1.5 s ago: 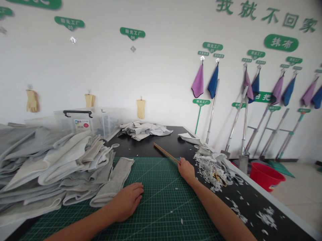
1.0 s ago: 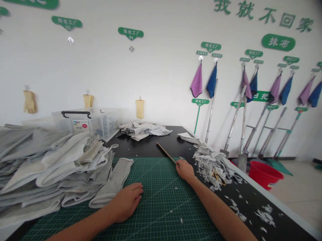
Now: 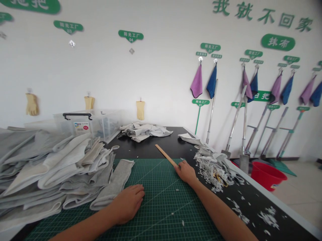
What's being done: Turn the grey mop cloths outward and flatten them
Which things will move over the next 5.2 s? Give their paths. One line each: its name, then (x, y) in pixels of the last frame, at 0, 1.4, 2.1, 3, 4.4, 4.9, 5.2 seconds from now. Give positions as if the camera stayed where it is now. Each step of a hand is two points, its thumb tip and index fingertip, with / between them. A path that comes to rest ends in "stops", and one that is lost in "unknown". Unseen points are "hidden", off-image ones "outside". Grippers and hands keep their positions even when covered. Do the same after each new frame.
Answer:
wooden ruler: (167, 157) (167, 156) (167, 154) (167, 153) (166, 145) hidden hidden
left hand: (141, 199)/(146, 197) (152, 173)/(154, 174) stops
right hand: (176, 166)/(179, 168) (177, 166)/(180, 168) (177, 161)/(180, 163) (178, 162)/(181, 164) (171, 153)/(173, 151) unknown

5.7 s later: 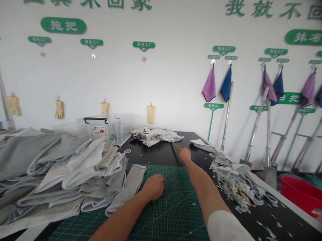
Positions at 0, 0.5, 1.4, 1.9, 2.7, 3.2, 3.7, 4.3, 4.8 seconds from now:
wooden ruler: hidden (173, 148) (173, 152) (180, 158) (183, 150) (187, 156) (184, 157) stops
grey mop cloth: (169, 137) (168, 139) (158, 154) (158, 154) (152, 160) stops
left hand: (164, 183)/(166, 183) (164, 183)/(166, 183) (164, 183)/(165, 183) (164, 183)/(166, 183) (164, 183)/(165, 184) (164, 183)/(165, 184) (164, 183)/(165, 184) (164, 183)/(165, 184) (156, 176)/(157, 163)

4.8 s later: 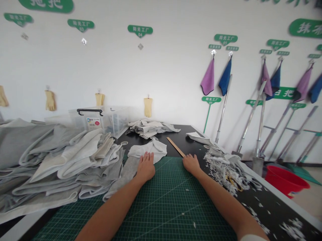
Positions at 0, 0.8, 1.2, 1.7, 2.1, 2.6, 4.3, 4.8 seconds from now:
grey mop cloth: (149, 149) (152, 150) (159, 155) (158, 154) (165, 152) (172, 155) (184, 216) (187, 221)
left hand: (153, 165)/(154, 154) (153, 155)/(153, 155) (154, 147)/(156, 146) (151, 142)/(150, 142) (149, 141)/(149, 141) (147, 132)/(147, 130) (185, 169)/(188, 173) (189, 181)/(190, 186)
right hand: (184, 159)/(185, 160) (182, 159)/(183, 157) (162, 171)/(166, 156) (178, 151)/(175, 148) (188, 139)/(185, 136) (203, 132)/(199, 129) (177, 165)/(189, 163) unknown

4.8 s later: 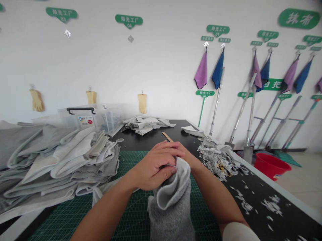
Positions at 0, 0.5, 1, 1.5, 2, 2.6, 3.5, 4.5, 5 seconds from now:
left hand: (176, 169)/(177, 173) (175, 165)/(179, 167) (177, 170)/(180, 172) (173, 164)/(177, 168) (167, 155)/(172, 156) (166, 155)/(170, 157) (168, 155)/(178, 154) (169, 154)/(176, 153) (171, 157)/(178, 152)

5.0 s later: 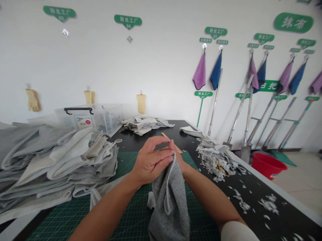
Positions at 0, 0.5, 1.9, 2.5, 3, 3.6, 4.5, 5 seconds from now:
grey mop cloth: (170, 199) (169, 199) (184, 178) (185, 178) (184, 178) (179, 173) (166, 161) (166, 180)
left hand: (170, 157)/(177, 152) (169, 156)/(175, 150) (172, 186)/(165, 190) (177, 186)/(179, 173) (179, 184)/(174, 181) (166, 161)/(162, 170) (144, 137)/(145, 138) (139, 141)/(139, 138)

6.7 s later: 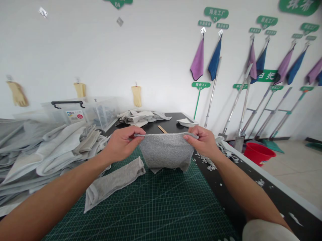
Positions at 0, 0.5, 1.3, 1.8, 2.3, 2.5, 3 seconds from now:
grey mop cloth: (167, 152) (167, 160) (167, 179) (169, 190) (168, 182) stops
left hand: (142, 138)/(145, 135) (150, 130)/(151, 129) (139, 166)/(142, 167) (148, 170)/(151, 170) (149, 161)/(152, 161) (150, 161)/(152, 158) (157, 171)/(156, 159)
right hand: (185, 137)/(197, 140) (174, 127)/(182, 131) (188, 171)/(199, 172) (184, 173)/(192, 173) (178, 163)/(183, 165) (179, 164)/(183, 166) (171, 174)/(173, 169)

